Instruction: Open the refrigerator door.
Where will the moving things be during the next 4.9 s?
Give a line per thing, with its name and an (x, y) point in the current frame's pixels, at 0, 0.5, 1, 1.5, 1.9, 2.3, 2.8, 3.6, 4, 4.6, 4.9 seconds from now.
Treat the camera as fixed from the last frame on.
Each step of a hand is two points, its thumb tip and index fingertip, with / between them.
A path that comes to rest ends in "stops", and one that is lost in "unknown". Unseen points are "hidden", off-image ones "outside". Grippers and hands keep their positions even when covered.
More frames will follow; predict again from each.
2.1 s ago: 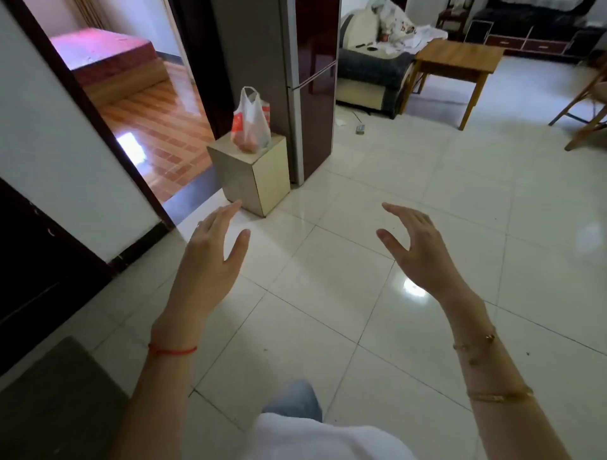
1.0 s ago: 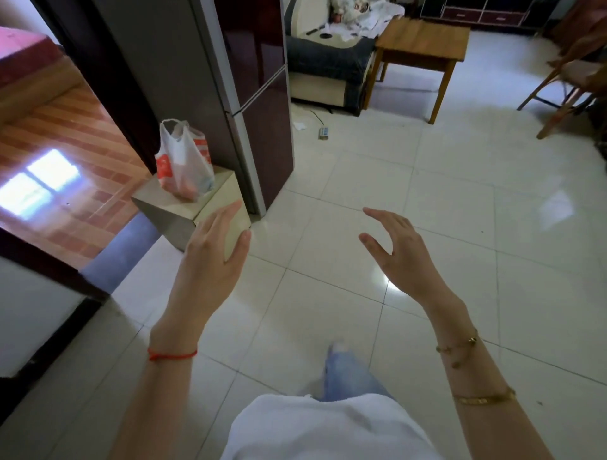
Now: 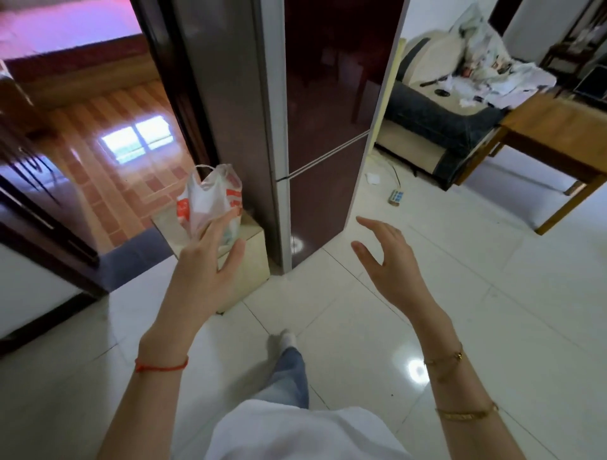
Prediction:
maroon upper refrigerator door: (332, 81) (332, 81) (332, 81) (332, 81) (357, 31) (360, 30) (376, 49) (451, 44) (460, 30) (472, 7) (469, 5)
left hand: (241, 241)/(233, 215) (253, 152)/(245, 133) (263, 131)/(251, 119) (277, 90)/(258, 76) (282, 85)/(262, 78) (285, 91)/(275, 80) (333, 76)/(321, 60) (426, 83)/(433, 46) (485, 85)/(494, 47) (550, 68)/(563, 33) (556, 61)/(569, 33)
right hand: (353, 244)/(358, 219) (332, 157)/(336, 141) (326, 129)/(328, 115) (295, 50)/(296, 18) (280, 35)/outside (282, 35)/outside (344, 50)/(367, 6) (503, 69)/(540, 30) (570, 65)/outside outside outside

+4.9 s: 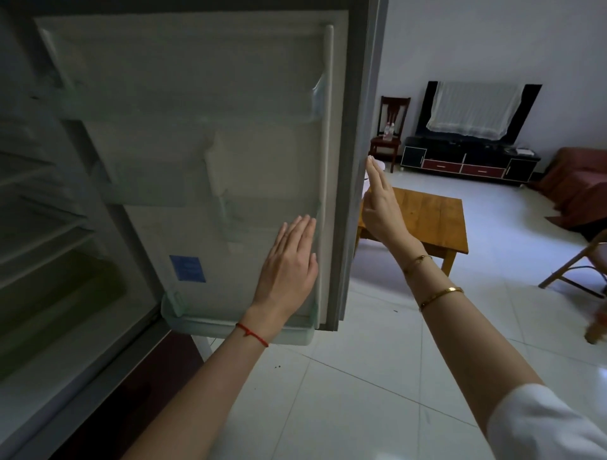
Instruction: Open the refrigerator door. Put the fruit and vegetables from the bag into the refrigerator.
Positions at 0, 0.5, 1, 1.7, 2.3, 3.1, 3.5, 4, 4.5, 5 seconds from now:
maroon upper refrigerator door: (218, 171) (216, 156) (211, 154) (210, 158) (177, 278) stops
left hand: (310, 251)/(309, 216) (322, 213)/(320, 191) (327, 186)/(318, 170) (325, 189)/(315, 166) (309, 266)/(284, 248) outside outside outside unknown
right hand: (371, 195)/(372, 158) (352, 171)/(352, 137) (336, 152)/(331, 127) (334, 164)/(332, 145) (337, 225)/(325, 203) (315, 338)/(286, 317) (265, 393)/(229, 374) outside outside outside

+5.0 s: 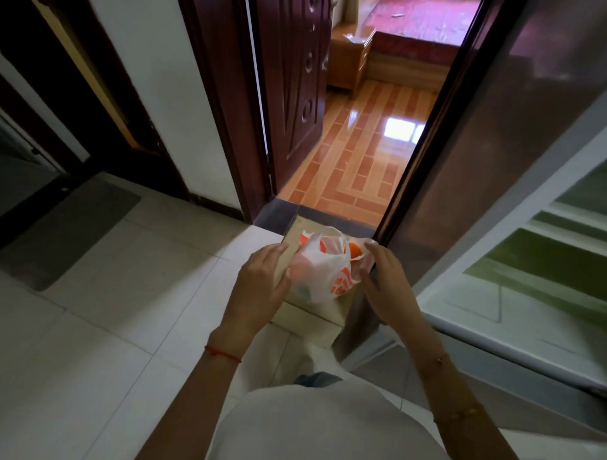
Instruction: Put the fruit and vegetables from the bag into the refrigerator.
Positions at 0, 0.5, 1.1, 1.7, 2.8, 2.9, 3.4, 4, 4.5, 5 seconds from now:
white plastic bag with red print: (324, 266) (330, 266) (330, 266) (315, 272) (322, 369) (333, 385) (446, 423) (535, 337) (518, 337) (518, 354)
red bell pepper: hidden hidden hidden (302, 269) (295, 378) (306, 396) outside (554, 376) (528, 357) (546, 369)
yellowish-brown potato: hidden hidden hidden (325, 262) (336, 387) (349, 408) outside (596, 375) (571, 344) (578, 354)
yellow apple: hidden hidden hidden (299, 272) (268, 423) (279, 450) outside outside outside outside
orange: hidden hidden hidden (315, 287) (311, 406) (321, 425) outside (553, 389) (538, 387) (543, 389)
left hand: (291, 272)/(286, 246) (323, 236)/(323, 231) (333, 232)/(330, 228) (293, 220)/(291, 221) (295, 330)/(292, 330) (313, 348)/(312, 350) (508, 420)/(516, 435) outside (591, 311)/(593, 313) outside
right hand: (358, 266)/(362, 245) (338, 253)/(347, 236) (348, 247)/(352, 242) (348, 219)/(345, 217) (389, 398)/(385, 375) (416, 432)/(414, 404) outside outside outside outside

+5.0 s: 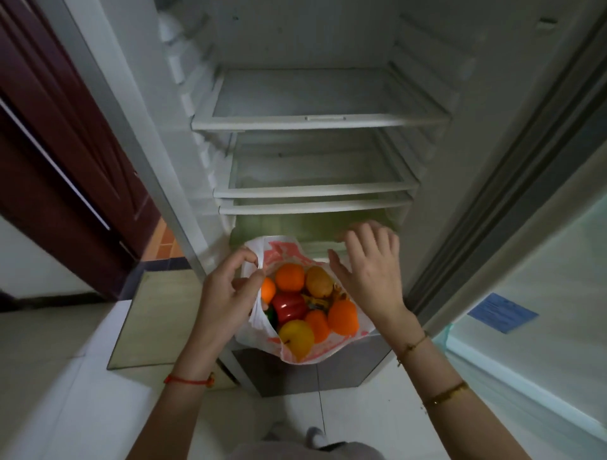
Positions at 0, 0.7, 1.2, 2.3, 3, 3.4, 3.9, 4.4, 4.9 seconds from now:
white plastic bag with red print: (302, 304) (314, 301) (314, 297) (306, 288) (301, 289) (315, 291) (314, 292) (316, 288) (312, 299)
red bell pepper: (289, 306) (289, 306) (289, 306) (281, 172) (242, 157) stops
green bell pepper: (269, 317) (269, 317) (269, 317) (269, 317) (269, 317) (269, 317) (252, 320) (255, 310) (282, 249)
left hand: (264, 269)/(263, 269) (270, 280)/(270, 278) (270, 278)/(270, 276) (258, 257)/(257, 256) (252, 261)/(249, 261) (247, 280)/(244, 278) (238, 290)/(236, 291) (243, 283)/(242, 283) (253, 268)/(251, 268)
right hand: (336, 245)/(347, 241) (349, 298)/(337, 246) (305, 297)/(297, 278) (279, 196)/(296, 158) (252, 177)/(271, 154) (270, 292)/(275, 295) (257, 323)/(241, 304) (254, 321)/(239, 295) (286, 272)/(292, 228)

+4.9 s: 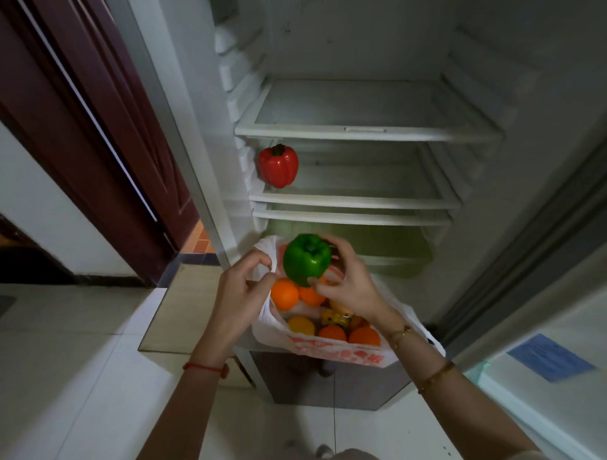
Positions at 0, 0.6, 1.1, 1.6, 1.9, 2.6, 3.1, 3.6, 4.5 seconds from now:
white plastic bag with red print: (332, 313) (323, 304) (323, 305) (333, 311) (340, 309) (344, 311) (336, 305) stops
green bell pepper: (307, 259) (317, 163) stops
yellowish-brown potato: (341, 306) (341, 306) (341, 306) (341, 306) (339, 295) (356, 214) (355, 170) (350, 170) (350, 170)
left hand: (276, 275)/(274, 274) (277, 266)/(276, 264) (284, 266)/(283, 266) (290, 280)/(290, 280) (291, 287)/(293, 287) (303, 266)/(299, 265) (298, 261)/(295, 262) (295, 269)/(291, 270) (274, 298)/(271, 299)
right hand: (309, 282)/(319, 238) (310, 181)/(332, 149) (333, 189)/(345, 180) (342, 299)/(342, 287) (325, 303)/(340, 278) (356, 231)/(367, 205) (347, 186)/(367, 165) (351, 216)/(357, 217) (296, 341)/(295, 310)

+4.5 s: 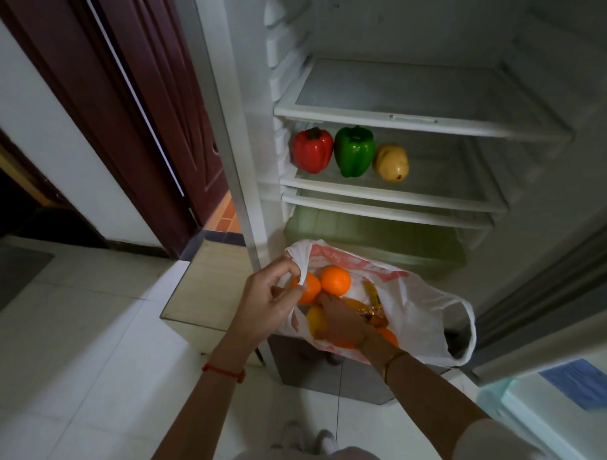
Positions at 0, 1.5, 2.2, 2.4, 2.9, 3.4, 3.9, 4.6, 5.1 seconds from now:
white plastic bag with red print: (365, 305) (355, 298) (372, 307) (372, 309) (374, 308) (365, 308) (364, 308) (364, 295) (362, 302)
yellow apple: (318, 322) (330, 68) stops
orange: (352, 327) (352, 327) (348, 331) (344, 333) (345, 332) (346, 279) (413, 149) (385, 85) (391, 81)
left hand: (300, 287)/(298, 288) (310, 250)/(310, 253) (323, 279)/(325, 281) (317, 281)/(320, 282) (322, 276)/(322, 278) (321, 267)/(319, 272) (325, 260)/(324, 263) (318, 253)/(318, 257) (321, 250)/(316, 255)
right hand: (313, 331)/(314, 300) (326, 87)/(364, 55) (343, 329)/(337, 309) (342, 324)/(342, 314) (341, 318)/(338, 308) (347, 281)/(348, 262) (406, 147)/(418, 128) (367, 100)/(389, 48) (373, 172)/(373, 192)

